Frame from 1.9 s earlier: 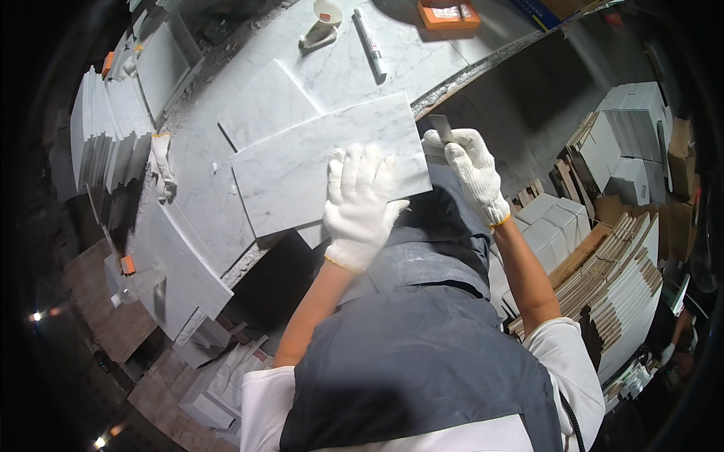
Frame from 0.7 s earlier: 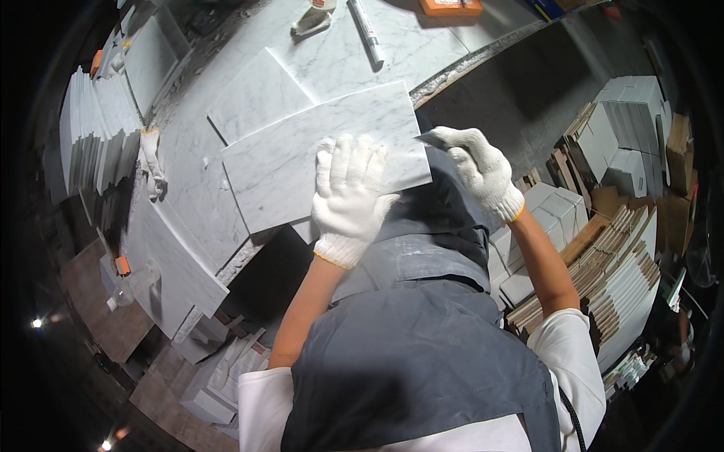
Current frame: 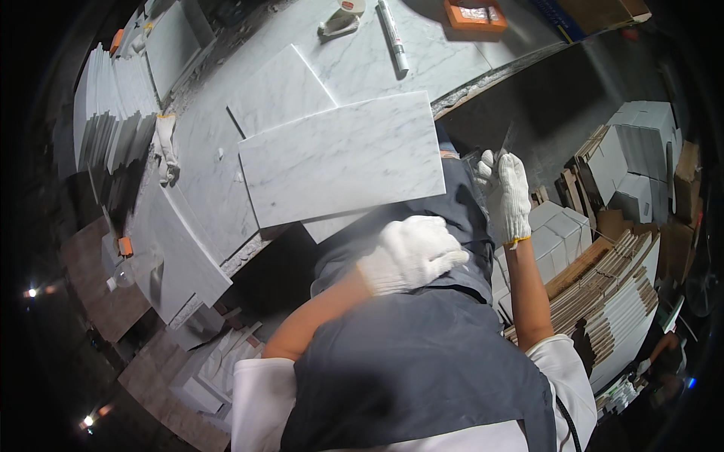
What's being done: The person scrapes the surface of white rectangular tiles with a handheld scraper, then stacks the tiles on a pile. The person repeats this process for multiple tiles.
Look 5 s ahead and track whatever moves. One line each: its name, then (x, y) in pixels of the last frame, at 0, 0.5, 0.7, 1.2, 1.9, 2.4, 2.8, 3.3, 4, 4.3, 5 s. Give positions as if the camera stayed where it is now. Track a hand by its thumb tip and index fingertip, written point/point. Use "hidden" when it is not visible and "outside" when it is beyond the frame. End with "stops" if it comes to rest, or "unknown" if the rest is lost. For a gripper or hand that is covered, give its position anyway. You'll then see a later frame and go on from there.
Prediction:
white marble tile: (343, 159) (343, 159) (343, 159) (343, 159) (345, 167) (279, 196) (218, 220) (110, 197) (79, 119) (78, 116) (75, 121)
thin metal scraper blade: (507, 140) (480, 142) (478, 138) (463, 132) (453, 163) (419, 145) (338, 105) (237, 92) (259, 92) stops
left hand: (461, 258)/(454, 255) (445, 256)/(452, 240) (441, 244)/(445, 219) (417, 242)/(420, 227) (367, 204)/(374, 199) (293, 247)/(289, 236) (208, 264)/(208, 254) (95, 230)/(100, 217) (65, 133)/(76, 122) (69, 127)/(80, 115) (57, 131)/(59, 142)
right hand: (505, 155)/(495, 153) (479, 159)/(471, 162) (476, 156)/(469, 158) (444, 163)/(442, 164) (450, 189)/(445, 193) (416, 174)/(404, 175) (347, 128)/(340, 131) (252, 96)/(255, 90) (275, 98)/(274, 91) stops

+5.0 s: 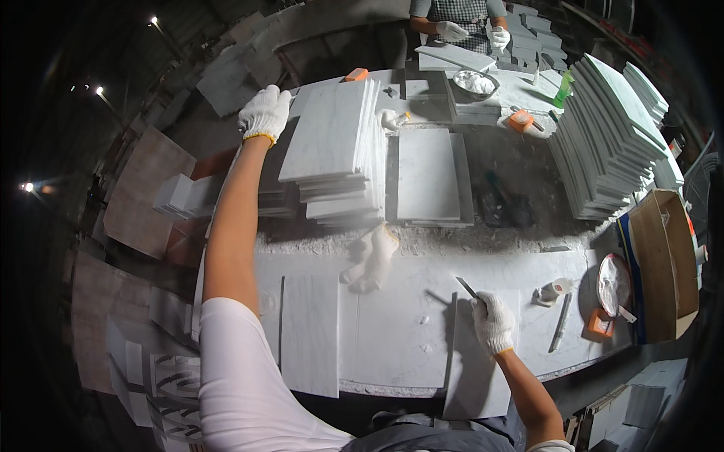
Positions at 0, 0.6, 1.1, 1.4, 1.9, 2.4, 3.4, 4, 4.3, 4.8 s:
thin metal scraper blade: (468, 289) (467, 284) (498, 337) (484, 351) (482, 351) (480, 352) (518, 316) stops
left hand: (289, 96)/(276, 103) (471, 375)/(480, 364) (437, 365)/(439, 354) (357, 220)/(341, 181) (351, 189)/(323, 160) (434, 319)/(439, 306) unknown
right hand: (475, 303)/(479, 297) (473, 297)/(476, 291) (504, 349)/(504, 342) (492, 363)/(494, 357) (489, 363)/(492, 357) (486, 366)/(492, 358) (512, 322)/(501, 313) stops

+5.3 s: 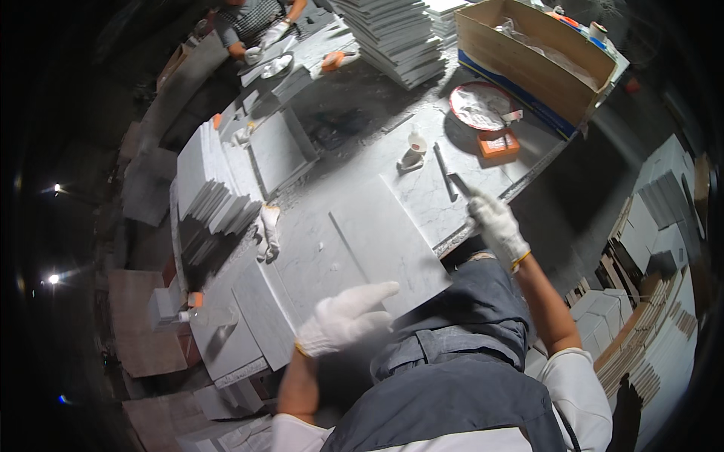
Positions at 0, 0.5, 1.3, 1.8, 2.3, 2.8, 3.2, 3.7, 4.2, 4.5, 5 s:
white marble tile: (190, 172) (190, 172) (190, 172) (190, 172) (190, 172) (190, 172) (193, 172) (199, 172) (205, 172) (213, 177) (360, 231)
thin metal scraper blade: (460, 186) (489, 110) hidden hidden hidden hidden hidden hidden hidden hidden hidden
left hand: (393, 322)/(393, 286) (432, 332)/(433, 305) (422, 312)/(431, 306) (363, 257)/(347, 234) (341, 299)/(331, 288) (262, 262)/(255, 255) (183, 206)/(192, 218) (197, 204)/(210, 213) (198, 187)/(207, 188) (208, 211)/(218, 199) (364, 284)/(372, 272)
right hand: (472, 199)/(464, 190) (498, 119)/(497, 115) (420, 185)/(421, 178) (355, 263)/(339, 268) (424, 181)/(424, 168) (407, 177)/(408, 158) (412, 233)/(407, 212) (408, 255)/(397, 236) (405, 255)/(395, 236) (382, 250)/(382, 230) (431, 243)/(415, 231)

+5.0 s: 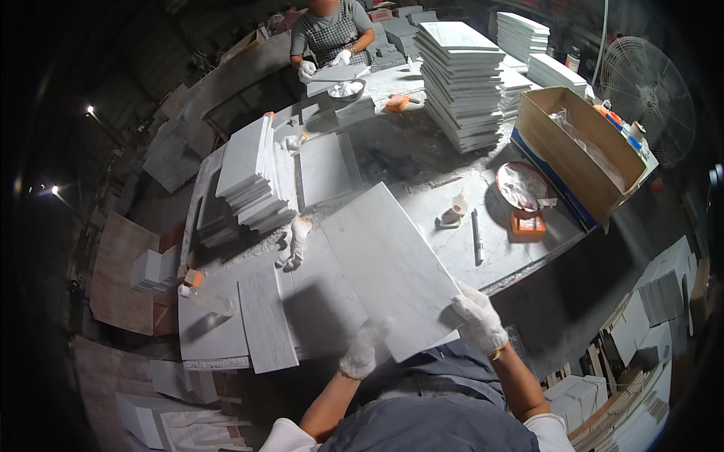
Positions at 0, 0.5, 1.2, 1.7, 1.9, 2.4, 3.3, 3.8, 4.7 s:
white marble tile: (393, 269) (422, 316) (431, 309) (434, 307) (434, 306) (441, 304) (429, 311) stops
left hand: (378, 318)/(387, 309) (412, 335)/(419, 331) (428, 342)/(432, 351) (429, 326)/(428, 310) (433, 323)/(432, 304) (458, 327)/(460, 316) (442, 310)/(441, 292) stops
right hand: (455, 296)/(441, 282) (507, 287)/(481, 293) (485, 335)/(479, 321) (489, 331)/(481, 320) (496, 327)/(489, 319) (513, 309)/(506, 320) (443, 236)/(443, 227) (489, 265)/(495, 252) (486, 314)/(494, 301)

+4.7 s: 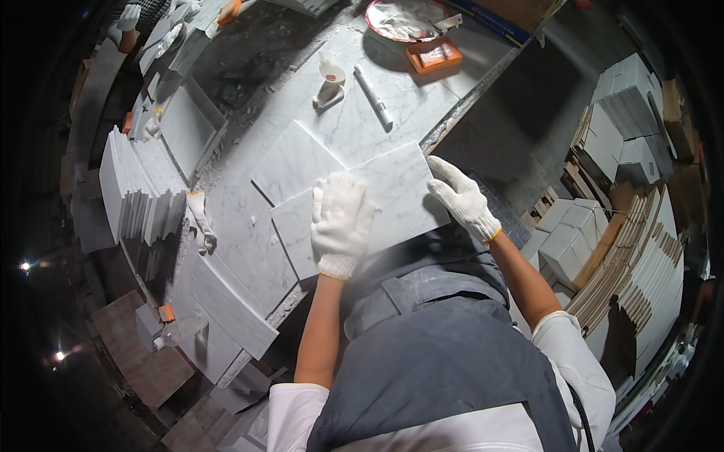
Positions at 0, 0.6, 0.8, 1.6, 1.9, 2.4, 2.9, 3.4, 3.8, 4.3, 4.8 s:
thin metal scraper blade: hidden hidden hidden (428, 35) (421, 33) (432, 29) (472, 90) (442, 38) (407, 35) (402, 35) (430, 61)
left hand: (371, 205)/(362, 184) (371, 205)/(361, 184) (372, 205)/(361, 183) (377, 184)/(365, 165) (377, 183)/(368, 166) (376, 183)/(366, 165) (377, 184)/(368, 164) (376, 185)/(361, 165) (373, 185)/(361, 169) (375, 185)/(366, 168) (376, 182)/(366, 165)
right hand: (430, 184)/(434, 163) (447, 187)/(444, 179) (455, 168)/(451, 162) (431, 45)/(435, 24) (424, 36)/(428, 28) (451, 31)/(452, 23) (490, 108)/(482, 101) (462, 50)/(460, 44) (423, 37)/(424, 30) (418, 36)/(417, 34) (454, 67)/(449, 64)

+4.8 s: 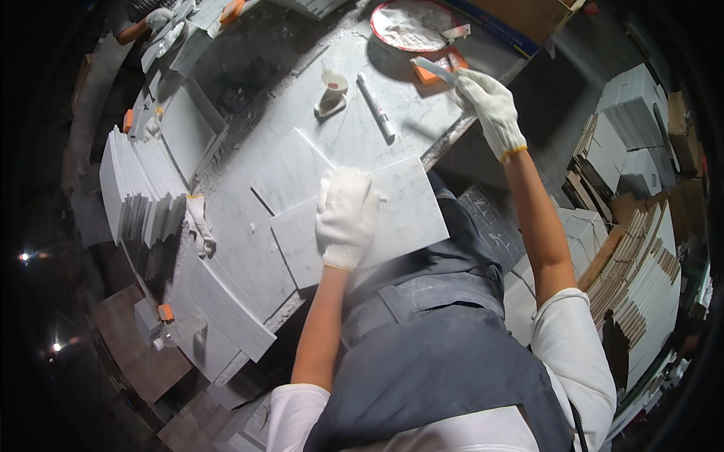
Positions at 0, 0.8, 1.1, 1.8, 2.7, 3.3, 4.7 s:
thin metal scraper blade: (436, 71) (450, 185) (447, 186) (432, 180) (465, 159) (490, 143) (505, 146)
small plastic glue bottle: (334, 82) (334, 82) (334, 82) (334, 82) (334, 82) (334, 82) (368, 186)
right hand: (460, 78)/(455, 75) (470, 197)/(471, 184) (470, 201)/(470, 186) (455, 190)/(456, 180) (481, 177)/(475, 168) (493, 171)/(481, 162) (505, 166)/(498, 165)

